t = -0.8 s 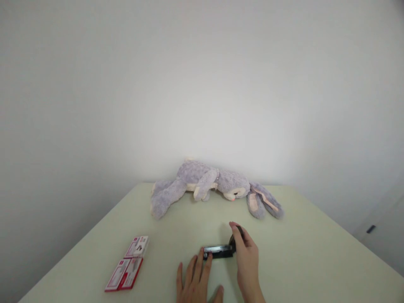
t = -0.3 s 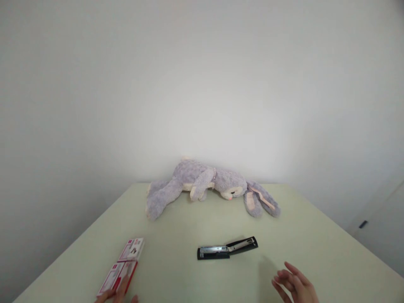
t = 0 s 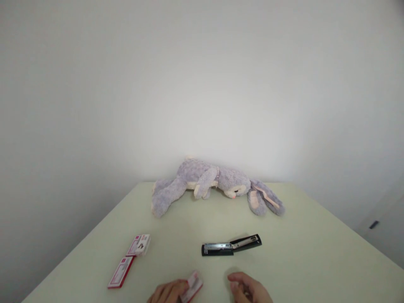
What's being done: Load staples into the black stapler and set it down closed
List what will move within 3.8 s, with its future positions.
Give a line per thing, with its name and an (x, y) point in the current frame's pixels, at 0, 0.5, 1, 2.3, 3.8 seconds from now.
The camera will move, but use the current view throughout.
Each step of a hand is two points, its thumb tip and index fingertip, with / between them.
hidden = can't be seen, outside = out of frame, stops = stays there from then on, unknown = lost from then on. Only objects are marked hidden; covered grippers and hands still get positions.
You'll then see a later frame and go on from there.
black stapler: (232, 247) (232, 247) (232, 247) (234, 251) (237, 261)
red and white staple box: (186, 275) (229, 280) (215, 286) stops

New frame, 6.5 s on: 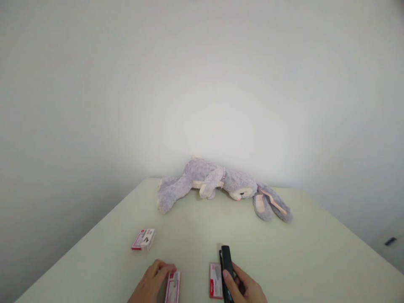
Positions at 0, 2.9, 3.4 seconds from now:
white box with red border: (173, 287) (215, 283) (215, 283)
small white box with picture: (143, 239) (150, 239) (201, 243)
left hand: outside/(182, 273) (154, 230)/(151, 228) (202, 232)/(202, 235)
right hand: (226, 271)/(226, 264) (239, 277)/(243, 256) (221, 278)/(240, 253)

